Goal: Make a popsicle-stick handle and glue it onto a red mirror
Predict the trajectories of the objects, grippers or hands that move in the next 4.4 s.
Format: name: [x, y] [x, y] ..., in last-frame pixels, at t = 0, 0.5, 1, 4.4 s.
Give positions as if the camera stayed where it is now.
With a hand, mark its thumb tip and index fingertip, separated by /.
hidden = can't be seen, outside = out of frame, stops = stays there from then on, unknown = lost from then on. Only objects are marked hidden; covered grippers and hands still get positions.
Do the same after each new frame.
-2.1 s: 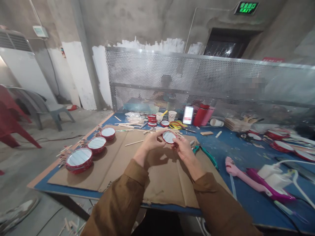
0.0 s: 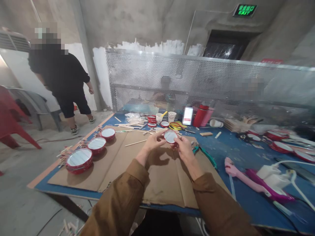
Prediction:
small round red mirror: [170, 136] [167, 139] [164, 141] [161, 156]
left hand: [167, 141]/[170, 131] [164, 136]/[166, 131] [164, 136]/[166, 135] [165, 140]/[165, 142]
right hand: [172, 138]/[175, 138] [169, 138]/[171, 139] [167, 143]/[169, 144] [179, 139]/[174, 138]

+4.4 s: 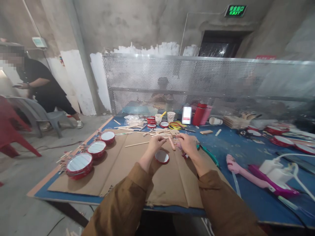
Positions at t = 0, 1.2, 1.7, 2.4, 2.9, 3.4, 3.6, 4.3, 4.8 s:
small round red mirror: [161, 157] [161, 157] [161, 157] [161, 157] [161, 157] [161, 157] [162, 160] [169, 154] [166, 149]
left hand: [166, 141]/[166, 143] [169, 141]/[167, 144] [166, 142]/[166, 145] [165, 143]/[166, 144] [168, 142]/[169, 144] [163, 151]/[162, 151] [163, 153]/[161, 154] [170, 148]/[169, 144] [170, 144]/[170, 143]
right hand: [179, 139]/[174, 138] [167, 139]/[170, 140] [166, 143]/[169, 143] [167, 140]/[171, 142] [169, 142]/[167, 141] [169, 139]/[174, 145] [168, 144]/[173, 147] [167, 139]/[170, 143] [167, 137]/[166, 141]

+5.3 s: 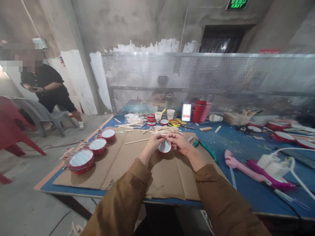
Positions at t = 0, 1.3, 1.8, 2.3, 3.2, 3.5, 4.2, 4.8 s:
small round red mirror: [164, 146] [158, 137] [158, 136] [159, 135] [162, 140] stops
left hand: [166, 140]/[166, 139] [155, 133]/[156, 132] [153, 131]/[154, 129] [155, 131]/[156, 129] [161, 135]/[162, 131] [163, 134]/[163, 132] [162, 135]/[162, 136] [163, 134]/[163, 136]
right hand: [165, 139]/[166, 139] [160, 143]/[162, 142] unknown

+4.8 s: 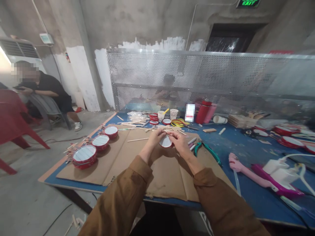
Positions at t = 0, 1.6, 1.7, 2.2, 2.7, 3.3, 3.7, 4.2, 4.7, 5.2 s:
small round red mirror: [166, 141] [163, 152] [163, 152] [163, 152] [163, 152] [163, 152] [163, 152] [162, 152] [165, 148] [163, 146]
left hand: [166, 133]/[165, 135] [167, 138]/[166, 139] [170, 138]/[168, 140] [170, 141]/[171, 143] [168, 137]/[167, 139] [169, 137]/[168, 139] [170, 139]/[169, 141] [164, 149]/[161, 147] [169, 141]/[165, 140] [169, 140]/[167, 137]

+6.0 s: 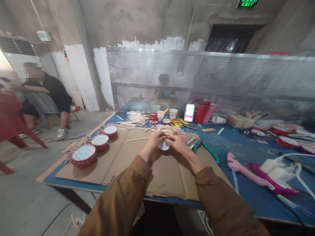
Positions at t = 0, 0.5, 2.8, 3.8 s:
small round red mirror: [164, 144] [162, 138] [158, 134] [170, 130]
left hand: [166, 138]/[166, 138] [159, 131]/[161, 131] [157, 129]/[158, 129] [169, 134]/[167, 136]

